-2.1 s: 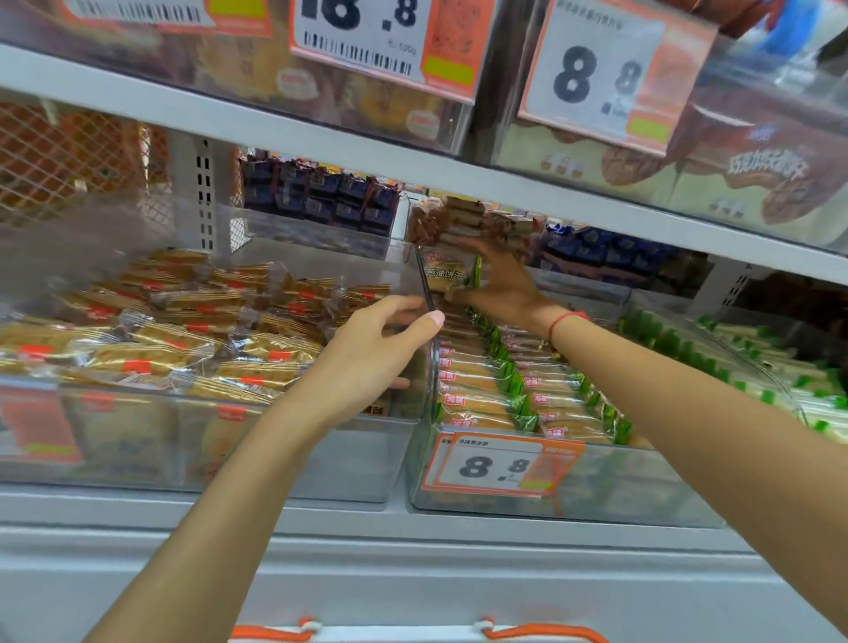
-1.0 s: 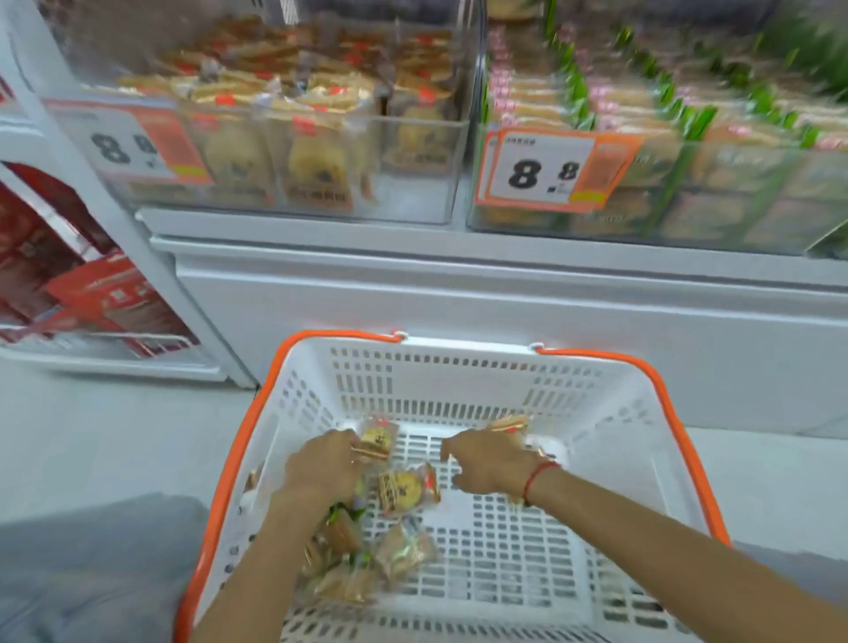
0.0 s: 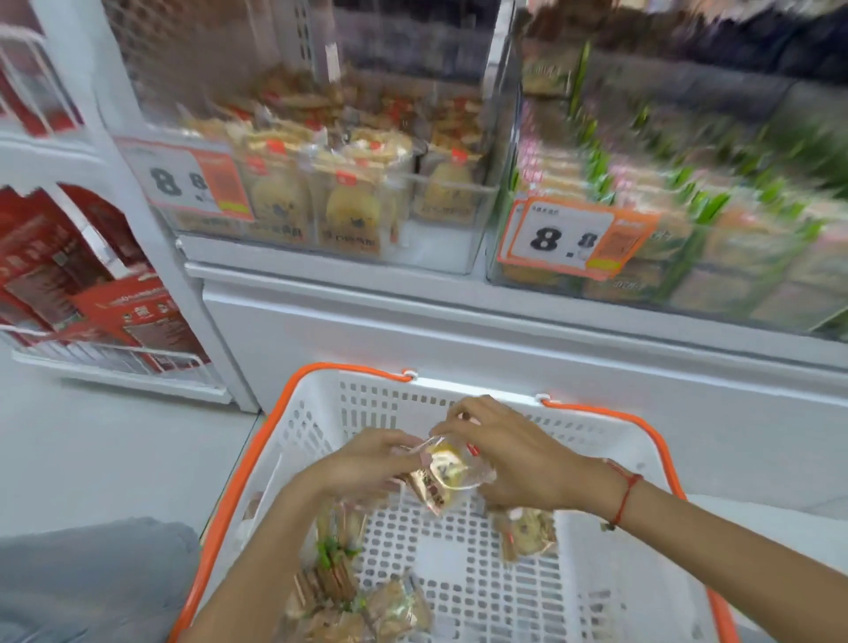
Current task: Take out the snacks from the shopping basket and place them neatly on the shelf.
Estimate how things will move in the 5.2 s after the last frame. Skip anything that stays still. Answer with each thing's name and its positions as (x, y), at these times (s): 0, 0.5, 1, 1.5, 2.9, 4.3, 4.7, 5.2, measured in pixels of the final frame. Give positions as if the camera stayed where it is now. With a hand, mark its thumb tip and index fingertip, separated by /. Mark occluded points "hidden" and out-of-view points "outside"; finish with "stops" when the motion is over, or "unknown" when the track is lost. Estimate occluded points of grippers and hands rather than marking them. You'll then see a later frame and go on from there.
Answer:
yellow pastry in clear wrapper: (444, 475) (467, 181) (464, 156) (452, 203) (446, 186) hidden hidden hidden
yellow pastry in clear wrapper: hidden hidden hidden hidden (502, 502) (438, 148) (438, 187) (435, 212)
left hand: (431, 454)/(432, 449) (387, 163)/(396, 134) (343, 126)/(354, 147) (347, 131)/(354, 142) (351, 543)/(350, 503) (363, 148)/(362, 165) (359, 152)/(361, 158) (325, 172)/(343, 133)
right hand: (478, 481)/(427, 424) (456, 168)/(459, 92) (438, 133)/(426, 96) (442, 151)/(425, 140) (512, 532)/(509, 500) (431, 130)/(424, 89) (424, 156)/(408, 123) (419, 164)/(400, 136)

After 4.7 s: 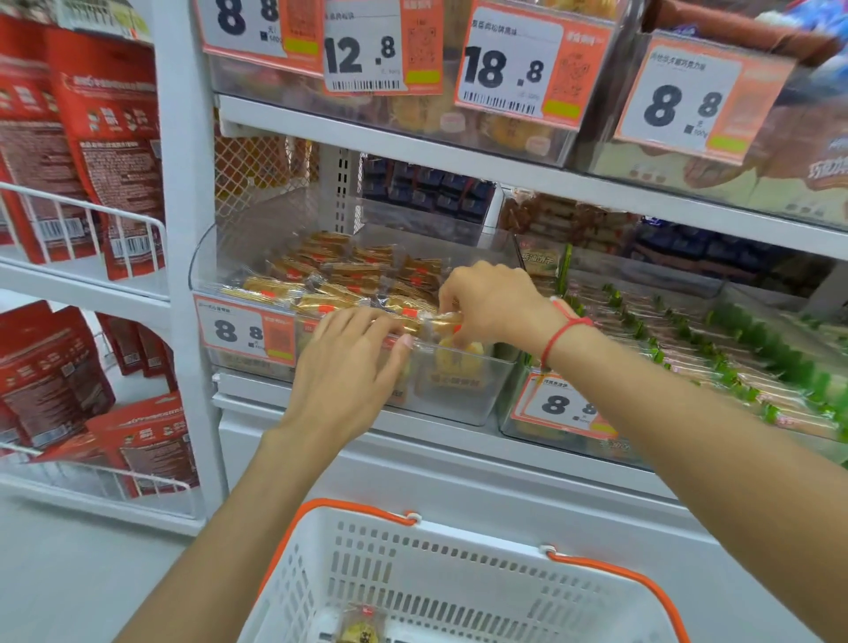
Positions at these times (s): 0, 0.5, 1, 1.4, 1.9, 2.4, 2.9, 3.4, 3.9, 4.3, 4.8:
yellow pastry in clear wrapper: (460, 355) (455, 374) (455, 374) (455, 374) (455, 374) (455, 374) (455, 374) (455, 374) (455, 374) hidden hidden
yellow pastry in clear wrapper: outside outside outside outside outside (488, 454) (480, 303) (454, 311) (467, 335) (463, 353) (452, 380)
left hand: (405, 333)/(399, 330) (378, 349)/(398, 323) outside outside outside/(436, 624) (469, 465)/(455, 444) (458, 304)/(462, 274) (440, 309)/(447, 290) (477, 332)/(489, 323) (454, 307)/(465, 295) (443, 351)/(451, 339)
right hand: (451, 332)/(438, 304) (457, 352)/(444, 329) outside outside outside (505, 453)/(488, 429) (499, 259)/(493, 228) (477, 345)/(504, 333) (482, 300)/(469, 302) (476, 305)/(467, 303) (469, 348)/(462, 333)

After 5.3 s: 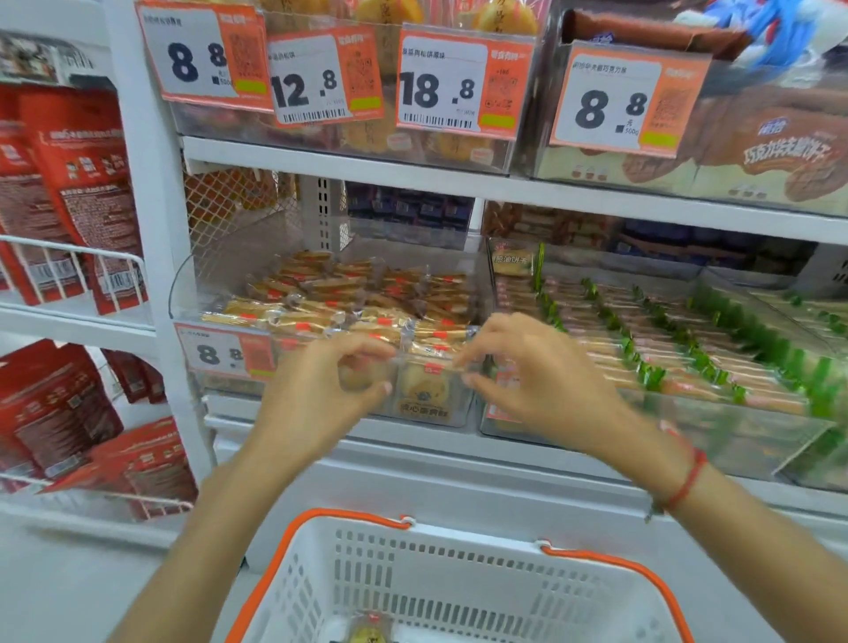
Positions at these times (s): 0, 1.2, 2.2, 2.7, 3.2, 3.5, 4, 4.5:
green-edged cracker packet: hidden outside (593, 324) (521, 266) (516, 263) (513, 269) stops
left hand: (395, 388)/(406, 360) outside (502, 284)/(498, 271) (496, 280)/(490, 269) (494, 278)/(493, 270) (495, 278)/(494, 271) (501, 281)/(494, 262) (439, 533)/(440, 534)
right hand: (463, 377)/(451, 370) outside (596, 337)/(596, 311) (525, 267)/(531, 251) (519, 264)/(504, 242) (521, 273)/(501, 253) (541, 313)/(531, 274) (502, 569)/(488, 540)

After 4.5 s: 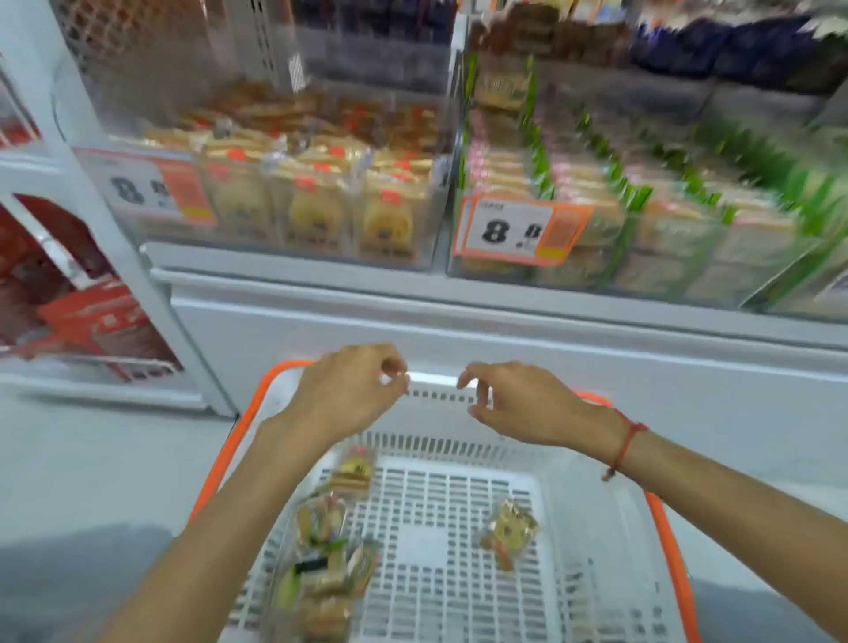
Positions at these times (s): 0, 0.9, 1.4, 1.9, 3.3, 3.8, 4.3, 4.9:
green-edged cracker packet: (322, 570) (344, 585) (409, 513) (456, 295) (490, 92) (492, 96) stops
left hand: (404, 371)/(405, 374) (324, 584)/(322, 546) (419, 500)/(409, 497) (442, 313)/(443, 306) (455, 93)/(459, 93) (456, 96)/(459, 91) (453, 136)/(450, 109) (344, 495)/(340, 506)
right hand: (465, 402)/(454, 380) (375, 583)/(365, 555) (409, 494)/(412, 470) (460, 324)/(462, 299) (502, 90)/(504, 77) (505, 115)/(502, 76) (534, 174)/(524, 147) (425, 519)/(411, 509)

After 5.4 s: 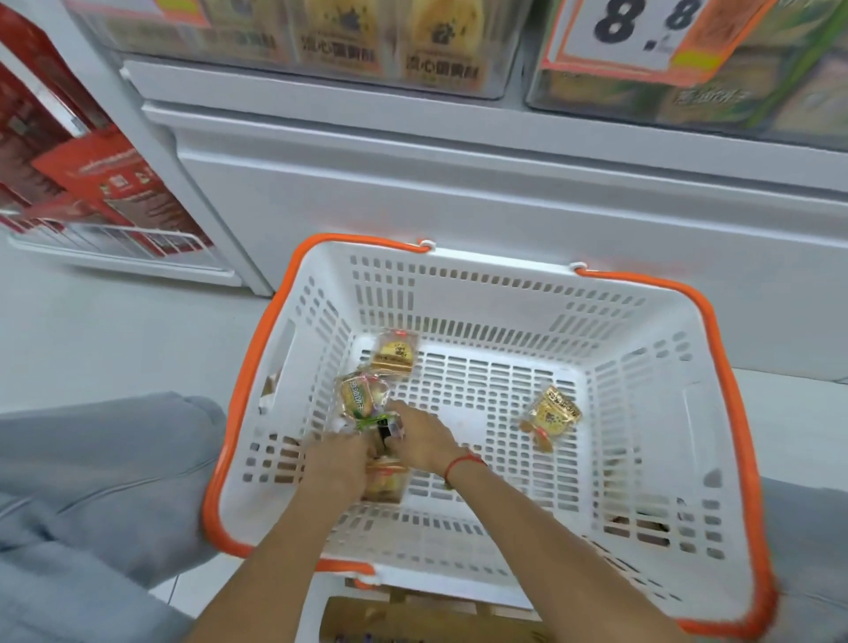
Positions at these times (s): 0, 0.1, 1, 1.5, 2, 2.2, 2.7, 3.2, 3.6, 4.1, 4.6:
green-edged cracker packet: (382, 432) (381, 436) (531, 336) (669, 31) outside outside outside outside outside outside outside
left hand: (370, 460)/(371, 454) (375, 459)/(373, 455) (520, 301)/(529, 327) (613, 27)/(604, 15) outside outside outside outside outside outside (362, 354)/(376, 363)
right hand: (392, 432)/(382, 403) (400, 433)/(387, 419) (545, 342)/(521, 322) (637, 95)/(650, 6) outside outside outside outside outside outside (441, 376)/(435, 369)

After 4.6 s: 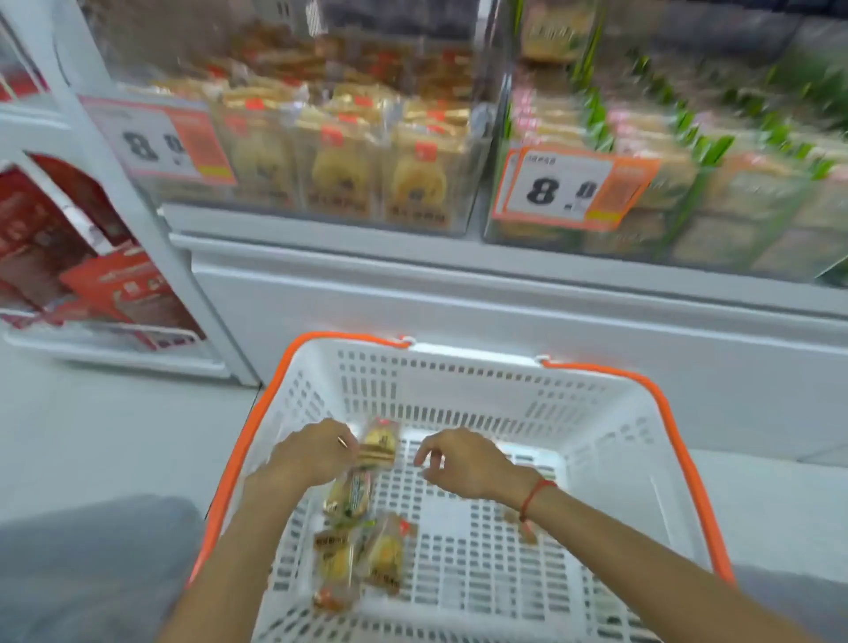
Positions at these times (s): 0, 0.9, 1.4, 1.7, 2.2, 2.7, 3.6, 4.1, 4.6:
yellow pastry in clear wrapper: (386, 553) (423, 510) (408, 230) outside outside (240, 2) (240, 2) (240, 2) hidden
left hand: (345, 450)/(358, 460) (409, 495)/(410, 484) (375, 243)/(394, 214) outside outside outside outside (317, 288)/(313, 274) (315, 538)/(323, 539)
right hand: (421, 471)/(415, 464) (426, 481)/(438, 485) (419, 246)/(426, 173) (281, 35)/outside outside (252, 4)/outside (242, 35)/(244, 4) (357, 296)/(346, 287) (363, 544)/(364, 510)

